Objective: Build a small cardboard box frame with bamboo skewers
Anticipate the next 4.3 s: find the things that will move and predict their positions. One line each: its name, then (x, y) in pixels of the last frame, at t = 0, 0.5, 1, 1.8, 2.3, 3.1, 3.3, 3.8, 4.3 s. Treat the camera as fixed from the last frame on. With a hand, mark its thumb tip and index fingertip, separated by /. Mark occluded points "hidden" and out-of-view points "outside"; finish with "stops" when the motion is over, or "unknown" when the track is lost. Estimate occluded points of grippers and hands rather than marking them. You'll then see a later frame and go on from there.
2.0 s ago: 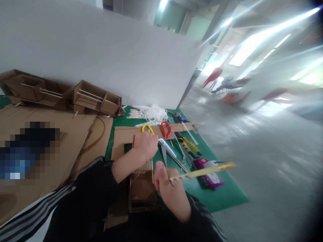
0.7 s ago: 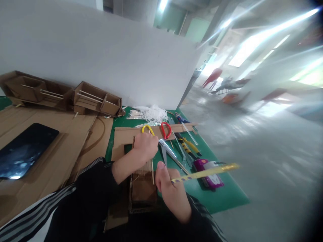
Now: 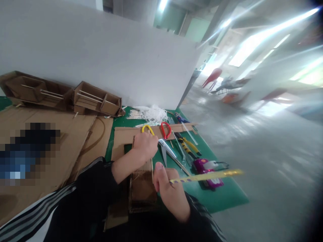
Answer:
yellow patterned pencil: (198, 177) (214, 177) (202, 168) (206, 167) (202, 168) (224, 180) (180, 189) (185, 195) (185, 195)
bamboo skewer: (152, 168) (153, 169) (148, 176) (148, 182) (143, 184) (132, 175) (116, 168) (106, 167) (110, 172)
small cardboard box: (143, 188) (143, 188) (143, 188) (143, 188) (143, 188) (143, 188) (143, 188) (143, 188) (149, 185)
left hand: (156, 145)/(152, 143) (152, 143)/(153, 145) (173, 149)/(171, 154) (195, 181)/(172, 170) (176, 180)/(166, 175) (162, 161)/(153, 165) (142, 153)/(135, 157) (125, 145)/(121, 148) (125, 152)/(125, 153)
right hand: (156, 161)/(158, 190) (193, 159)/(189, 189) (198, 153)/(200, 178) (203, 153)/(204, 183) (195, 153)/(201, 187) (183, 160)/(181, 177) (172, 162)/(165, 159) (161, 185)/(156, 158) (159, 208)/(149, 169)

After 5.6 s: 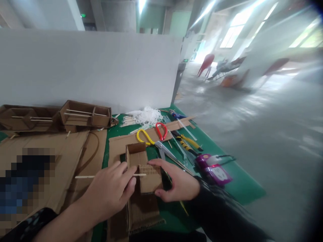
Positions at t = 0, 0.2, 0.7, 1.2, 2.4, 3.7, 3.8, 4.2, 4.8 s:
yellow patterned pencil: (182, 204) (182, 204) (182, 204) (182, 204) (182, 204) (182, 204) (182, 204) (182, 204) (174, 184)
bamboo skewer: (111, 176) (110, 179) (109, 181) (109, 180) (106, 186) stops
small cardboard box: (150, 179) (148, 180) (148, 179) (148, 178) (148, 170) (149, 176) (149, 176) (149, 175) (147, 176)
left hand: (131, 176)/(133, 172) (130, 178)/(130, 182) (132, 178)/(130, 183) (132, 178)/(129, 184) (133, 179)/(135, 178) (133, 179)/(130, 184) stops
right hand: (159, 194)/(149, 162) (155, 195)/(147, 163) (155, 194)/(147, 162) (155, 194)/(147, 162) (160, 180)/(155, 153) (148, 196)/(147, 163) (148, 196)/(147, 163) (150, 199)/(148, 160) (169, 169)/(159, 161)

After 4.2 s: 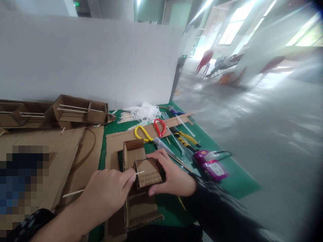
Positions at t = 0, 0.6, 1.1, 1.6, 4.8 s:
yellow patterned pencil: (180, 200) (172, 181) (207, 171) (178, 159) hidden
bamboo skewer: (105, 184) (104, 184) (104, 184) (104, 184) (78, 161)
left hand: (131, 175)/(129, 180) (132, 176)/(129, 181) (131, 176)/(127, 182) (131, 176)/(128, 181) (105, 148)/(107, 149)
right hand: (149, 196)/(147, 157) (168, 166)/(158, 158) (155, 151)/(150, 172) (144, 155)/(155, 170) unknown

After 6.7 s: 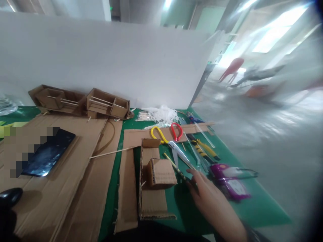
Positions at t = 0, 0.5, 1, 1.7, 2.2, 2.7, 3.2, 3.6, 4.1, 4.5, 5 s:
scissors with red and yellow handles: (172, 145) (172, 145) (173, 141) (207, 129) (206, 140) (204, 149) (194, 148) (195, 149) (198, 151) (193, 156) (192, 160)
right hand: (191, 181)/(186, 173) (182, 173)/(178, 167) (171, 145)/(173, 132) (199, 127)/(224, 115) (212, 133)/(209, 133) (208, 131)/(207, 127) (190, 132)/(186, 115) (190, 137)/(183, 118) (191, 139)/(183, 121) (185, 143)/(177, 123) (186, 146)/(181, 122)

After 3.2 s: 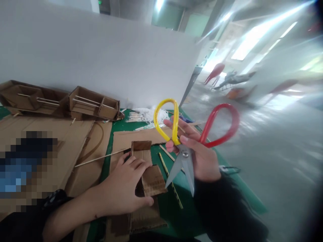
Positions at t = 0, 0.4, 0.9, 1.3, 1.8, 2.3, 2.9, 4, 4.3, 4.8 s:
scissors with red and yellow handles: (185, 153) (185, 155) (187, 157) (183, 162) (182, 168) (185, 158) (190, 157) (187, 171) (188, 178) (186, 179)
left hand: (153, 202)/(154, 166) (153, 201)/(154, 167) (153, 200)/(154, 168) (154, 174)/(155, 161) (151, 158)/(151, 160) (160, 197)/(157, 165) (160, 197)/(157, 166) (167, 178)/(166, 174) (166, 179)/(168, 182) (162, 173)/(165, 180)
right hand: (181, 135)/(176, 117) (180, 140)/(173, 121) (182, 142)/(174, 123) (175, 147)/(167, 125) (176, 150)/(171, 125) (185, 140)/(187, 116) (185, 144)/(182, 122) (183, 153)/(184, 124) (185, 159)/(188, 129) (184, 159)/(188, 128)

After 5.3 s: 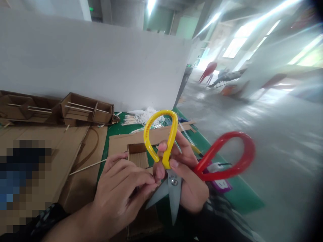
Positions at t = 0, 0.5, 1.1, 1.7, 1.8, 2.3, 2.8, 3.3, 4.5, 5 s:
small cardboard box: (150, 185) (150, 185) (152, 186) (150, 186) (151, 186) (150, 187) (150, 187) (150, 188) (149, 176) (148, 180)
scissors with red and yellow handles: (174, 180) (178, 173) (184, 161) (175, 162) (175, 164) (171, 166) (170, 170) (167, 170) (165, 170) (156, 169)
left hand: (151, 176)/(153, 185) (160, 198)/(153, 177) (154, 205)/(152, 172) (154, 205)/(151, 172) (154, 205)/(152, 172) (153, 206)/(152, 174) (152, 205)/(153, 175) (152, 205)/(155, 173) (151, 192)/(149, 164) (143, 192)/(151, 170)
right hand: (170, 161)/(174, 131) (172, 156)/(164, 131) (184, 146)/(189, 119) (175, 145)/(175, 122) (175, 145)/(175, 122) (171, 148)/(172, 123) (170, 150)/(170, 126) (167, 152)/(165, 128) (166, 150)/(173, 127) (155, 153)/(153, 129)

